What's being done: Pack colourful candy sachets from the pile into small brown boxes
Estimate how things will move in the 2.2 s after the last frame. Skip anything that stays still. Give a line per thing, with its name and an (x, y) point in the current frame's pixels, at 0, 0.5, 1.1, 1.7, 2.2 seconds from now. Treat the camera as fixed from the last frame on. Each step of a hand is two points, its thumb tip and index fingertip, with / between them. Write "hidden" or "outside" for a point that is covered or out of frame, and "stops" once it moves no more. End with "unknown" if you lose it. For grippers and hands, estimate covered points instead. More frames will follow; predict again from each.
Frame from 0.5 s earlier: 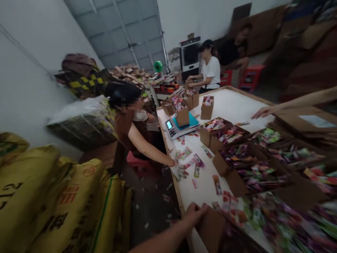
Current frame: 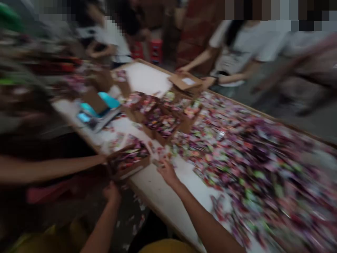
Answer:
small brown cardboard box: hidden outside outside outside (218, 228)
right hand: (160, 169)/(161, 160) outside outside outside (247, 231)/(243, 211)

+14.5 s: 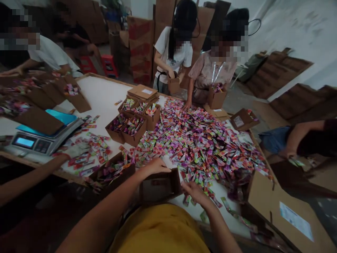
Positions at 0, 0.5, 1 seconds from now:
small brown cardboard box: (161, 186) (164, 180) (168, 179)
left hand: (169, 169)/(164, 171) (150, 165)/(152, 158) (158, 169)/(156, 160)
right hand: (180, 181)/(182, 187) (174, 185)/(175, 173) (176, 185)/(177, 174)

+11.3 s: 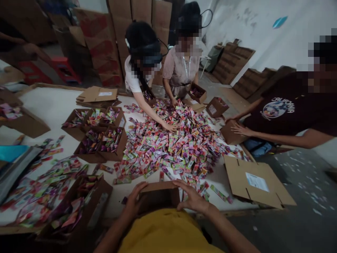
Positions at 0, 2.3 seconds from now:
small brown cardboard box: (159, 197) (161, 179)
left hand: (144, 195)/(146, 186) (153, 189)/(146, 174)
right hand: (175, 208)/(172, 183) (166, 185)/(160, 182)

